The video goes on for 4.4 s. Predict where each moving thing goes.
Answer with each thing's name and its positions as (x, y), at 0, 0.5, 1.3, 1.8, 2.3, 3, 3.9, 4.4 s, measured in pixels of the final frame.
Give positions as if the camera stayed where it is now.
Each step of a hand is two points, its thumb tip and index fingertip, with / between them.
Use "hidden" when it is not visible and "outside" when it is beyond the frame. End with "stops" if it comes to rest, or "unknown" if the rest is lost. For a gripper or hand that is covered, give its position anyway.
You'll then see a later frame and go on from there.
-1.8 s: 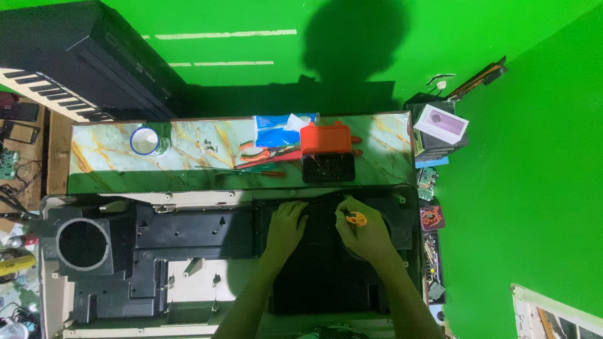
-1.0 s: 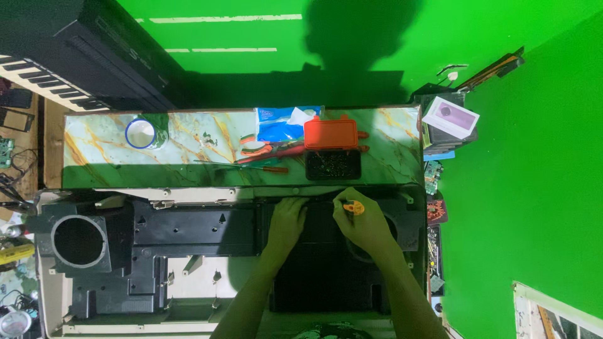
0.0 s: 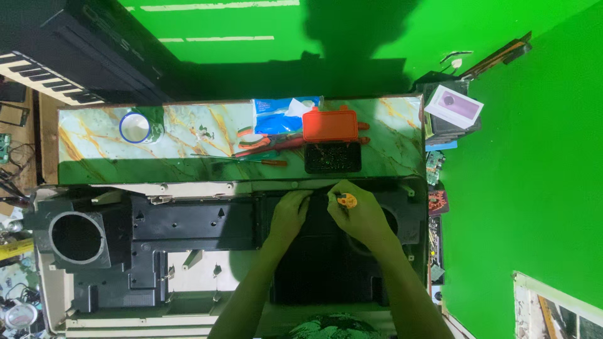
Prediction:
orange-handled screwdriver: (347, 201) (344, 201) (322, 207) (321, 208) (322, 203) stops
left hand: (309, 199)/(310, 191) (310, 199)/(311, 190) (313, 199)/(313, 191) (313, 199)/(314, 191) (312, 198)/(314, 189) (311, 196)/(314, 191) (314, 198)/(316, 193) (329, 193)/(316, 174)
right hand: (330, 201)/(333, 196) (328, 202)/(331, 195) (311, 209)/(318, 201) (309, 215)/(316, 201) (314, 207)/(319, 198) (310, 210)/(316, 200) stops

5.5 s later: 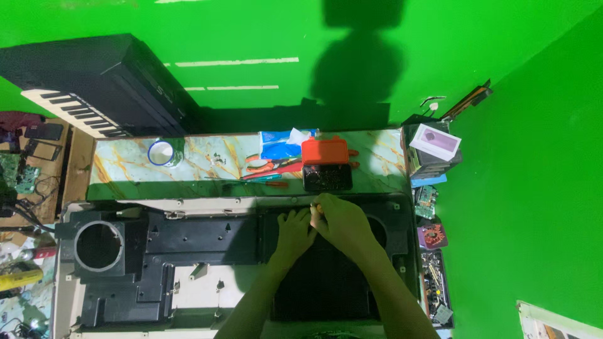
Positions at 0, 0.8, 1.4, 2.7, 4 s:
right hand: (311, 214)/(317, 207) (312, 216)/(316, 208) (318, 206)/(328, 205) (317, 204)/(326, 204) (322, 204)/(332, 192)

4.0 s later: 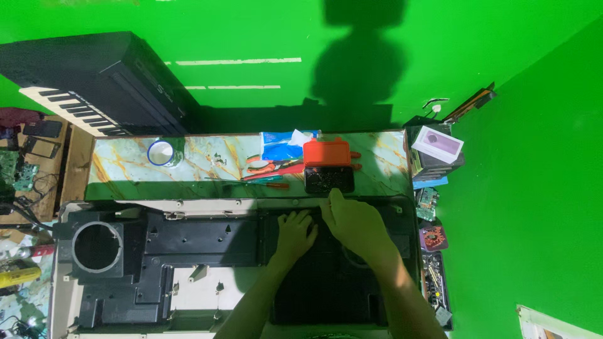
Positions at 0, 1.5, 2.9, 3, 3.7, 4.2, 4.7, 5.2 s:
left hand: (315, 226)/(311, 220) (316, 228)/(313, 214) (324, 231)/(317, 212) (327, 232)/(317, 212) (325, 215)/(322, 205) (327, 216)/(319, 210) (314, 206)/(306, 200) (328, 222)/(320, 204)
right hand: (324, 207)/(334, 195) (313, 209)/(318, 203) (317, 210)/(324, 202) (316, 213)/(321, 203) (309, 209)/(316, 205) (312, 213)/(321, 205) (307, 211)/(319, 214) (314, 211)/(318, 201)

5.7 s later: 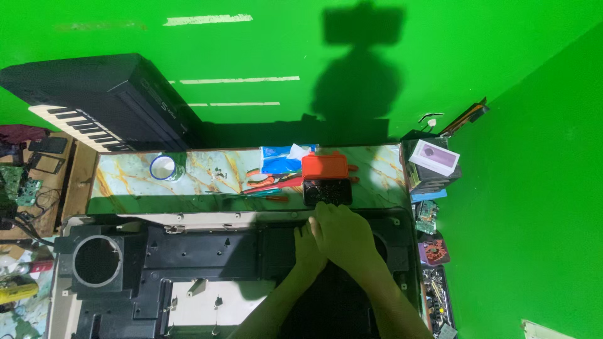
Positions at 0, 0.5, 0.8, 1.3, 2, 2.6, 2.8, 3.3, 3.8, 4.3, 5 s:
left hand: (328, 233)/(324, 220) (315, 217)/(329, 216) (310, 216)/(327, 214) (323, 220)/(325, 217) (326, 220)/(326, 217) (322, 219)/(328, 218) (317, 212)/(310, 207) (333, 218)/(333, 213) (319, 218)/(316, 212) (318, 214)/(332, 221) (323, 220)/(315, 208)

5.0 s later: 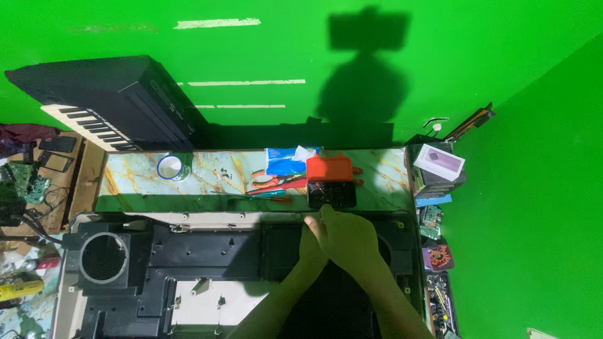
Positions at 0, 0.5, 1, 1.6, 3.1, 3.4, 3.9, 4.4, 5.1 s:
left hand: (326, 221)/(318, 210) (330, 227)/(321, 216) (332, 226)/(323, 216) (333, 230)/(332, 228) (313, 222)/(330, 222) (329, 219)/(331, 217) (325, 219)/(332, 217) (327, 221)/(324, 214) (308, 220)/(328, 218)
right hand: (310, 221)/(326, 225) (316, 222)/(323, 219) (307, 221)/(317, 222) (317, 227)/(318, 215) (310, 223)/(324, 223) (313, 224)/(318, 219) (306, 222)/(318, 223) (311, 227)/(314, 221) (309, 227)/(315, 218)

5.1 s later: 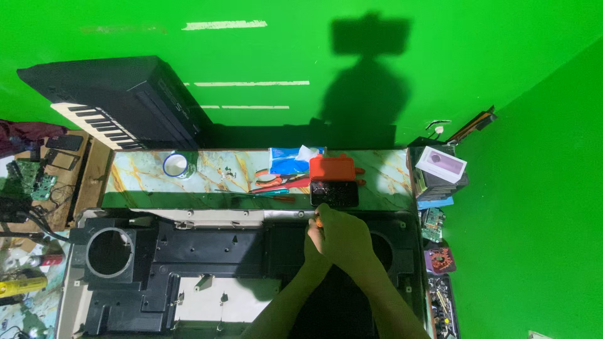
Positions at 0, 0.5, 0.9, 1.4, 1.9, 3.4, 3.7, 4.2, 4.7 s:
orange-handled screwdriver: (318, 222) (318, 223) (319, 224) (319, 223) (318, 223) (317, 226) (317, 229) (316, 240) (318, 270)
left hand: (311, 219)/(330, 218) (309, 218)/(329, 215) (311, 217)/(330, 215) (313, 216)/(334, 217) (312, 215)/(331, 215) (311, 215)/(333, 214) (330, 222)/(330, 218) (321, 233)/(321, 235) (313, 256)/(312, 246)
right hand: (312, 224)/(318, 215) (310, 225)/(316, 215) (314, 228)/(320, 214) (313, 226)/(318, 215) (314, 226)/(318, 215) (312, 230)/(317, 219) (314, 231)/(316, 219) (311, 246)/(314, 231) (312, 275)/(314, 263)

